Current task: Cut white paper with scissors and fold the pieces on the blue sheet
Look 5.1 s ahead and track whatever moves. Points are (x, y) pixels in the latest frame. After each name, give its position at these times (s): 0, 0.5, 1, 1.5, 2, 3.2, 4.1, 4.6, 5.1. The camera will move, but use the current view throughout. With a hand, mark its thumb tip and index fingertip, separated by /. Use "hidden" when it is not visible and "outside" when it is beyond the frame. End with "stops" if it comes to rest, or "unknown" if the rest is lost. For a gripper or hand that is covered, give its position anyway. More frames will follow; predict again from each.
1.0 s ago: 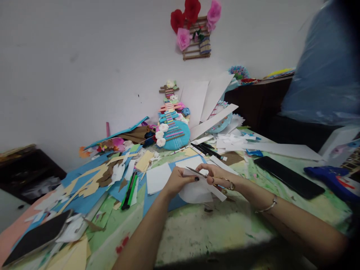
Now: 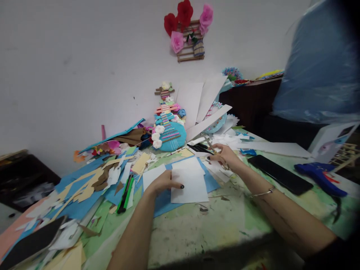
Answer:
gold-handled scissors: (216, 154) (220, 158) (219, 158) (219, 159) (219, 157) (205, 171) stops
white paper square: (190, 187) (177, 180) (159, 177) (152, 177) stops
white paper square: (187, 165) (187, 165) (187, 165) (187, 165) (195, 165) (174, 158) (178, 169) (181, 165) (185, 170)
left hand: (185, 187)/(183, 182) (169, 173)/(169, 172) (155, 171)/(154, 170) (160, 168)/(160, 163) (189, 177)/(188, 173) (172, 157)/(168, 158) (183, 163)/(181, 161) (183, 165)/(167, 154) (176, 168)/(174, 166)
right hand: (208, 160)/(207, 152) (218, 163)/(219, 163) (217, 162)/(217, 159) (216, 162)/(217, 159) (216, 158)/(217, 156) (200, 171)/(194, 180) (205, 168)/(198, 175) (207, 171)/(198, 176) (208, 174)/(199, 179)

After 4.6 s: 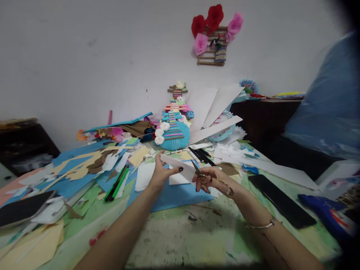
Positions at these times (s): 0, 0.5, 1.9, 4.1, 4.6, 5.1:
gold-handled scissors: (202, 178) (204, 180) (203, 185) stops
white paper square: (180, 167) (182, 174) (182, 180) (180, 183) (178, 183) (178, 186)
left hand: (180, 167)/(167, 152) (173, 168)/(171, 166) (181, 180)/(181, 169) (178, 180)/(183, 164) (175, 175)/(171, 172) (175, 175)/(171, 172)
right hand: (205, 180)/(194, 182) (205, 183)/(195, 185) (207, 187)/(196, 183) (207, 189)/(198, 184) (206, 190)/(197, 184) (207, 187)/(194, 183)

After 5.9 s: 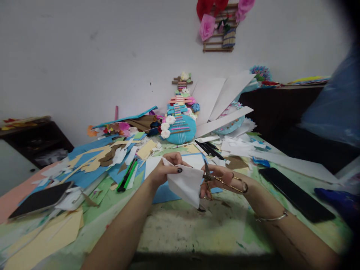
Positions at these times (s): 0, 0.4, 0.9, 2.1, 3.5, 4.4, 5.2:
white paper square: (187, 184) (188, 183) (188, 185) (188, 185) (186, 175) (188, 178) (190, 179)
left hand: (181, 171)/(178, 167) (181, 170)/(178, 166) (182, 172)/(179, 168) (193, 176)/(193, 171) (185, 165)/(183, 162) (187, 167)/(187, 166) (187, 163)/(189, 167)

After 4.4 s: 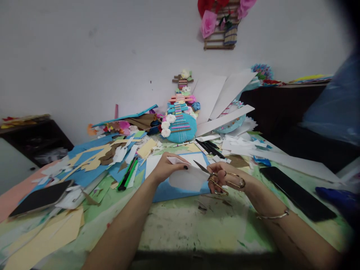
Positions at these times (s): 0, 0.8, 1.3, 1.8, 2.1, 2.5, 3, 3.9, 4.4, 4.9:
white paper square: (189, 177) (194, 178) (194, 181) (195, 181) (196, 181) (193, 177) (195, 176) (194, 179) (192, 180) (194, 182)
thin white paper strip: hidden hidden hidden (209, 180) (208, 179) (210, 178) (214, 181) (216, 184) (216, 186) (217, 188)
left hand: (189, 165)/(188, 165) (189, 162)/(190, 166) (192, 167)/(192, 169) (194, 173)/(194, 171) (194, 172)/(193, 170) (189, 169)/(189, 167) (191, 170)/(190, 169) (193, 173)/(193, 171) (194, 175)/(195, 174) (198, 178)/(197, 178)
right hand: (215, 175)/(216, 179) (215, 180)/(205, 170) (211, 182)/(198, 166) unknown

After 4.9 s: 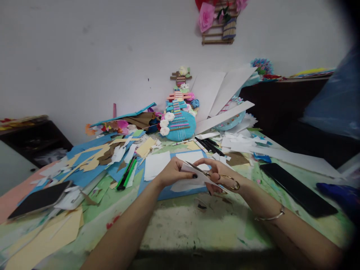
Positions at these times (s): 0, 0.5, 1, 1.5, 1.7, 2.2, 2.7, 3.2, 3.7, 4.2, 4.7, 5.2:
gold-handled scissors: (208, 175) (207, 176) (209, 172) (234, 143) (229, 159) (225, 155) (224, 157) (225, 154) (224, 153) (211, 165) stops
white paper square: (190, 182) (187, 183) (190, 183) (204, 169) (203, 168) (167, 161) (164, 163) (150, 165) stops
white paper square: (191, 157) (191, 157) (191, 157) (191, 157) (191, 157) (191, 157) (191, 157) (191, 157) (204, 161) (186, 146) (191, 154) (189, 160)
thin white paper strip: (217, 186) (219, 186) (222, 185) (224, 173) (224, 173) (224, 173) (224, 173) (224, 173) (224, 173) hidden hidden hidden
left hand: (196, 176)/(196, 177) (196, 177)/(196, 176) (197, 177)/(196, 178) (187, 161)/(186, 155) (186, 159)/(183, 153) (163, 149)/(163, 148) (164, 157)/(159, 153) (176, 153)/(175, 148) (193, 176)/(191, 170) (179, 141)/(174, 141) (185, 149)/(180, 149) (191, 154)/(188, 151)
right hand: (212, 177)/(195, 168) (207, 182)/(196, 172) (206, 184)/(197, 165) (224, 147)/(225, 141) (224, 159)/(223, 157) (225, 159)/(226, 159) (223, 159)/(223, 159) (226, 157)/(225, 156) (220, 154)/(222, 153) (206, 165)/(201, 173) (203, 170)/(197, 172) (207, 167)/(199, 170)

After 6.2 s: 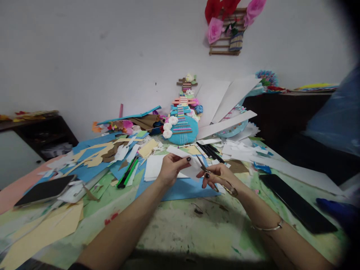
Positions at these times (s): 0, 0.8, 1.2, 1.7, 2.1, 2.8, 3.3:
white paper square: (188, 164) (188, 164) (188, 164) (188, 164) (183, 170) (182, 171) (183, 174)
left hand: (190, 158)/(188, 155) (191, 157)/(187, 155) (190, 158)/(186, 155) (179, 158)/(185, 151) (178, 160)/(176, 160) (181, 158)/(183, 156) (190, 168)/(183, 160)
right hand: (203, 174)/(199, 180) (202, 174)/(202, 185) (203, 173)/(203, 184) (205, 176)/(199, 181) (206, 179)/(199, 183) (205, 177)/(196, 186) (204, 180)/(195, 187)

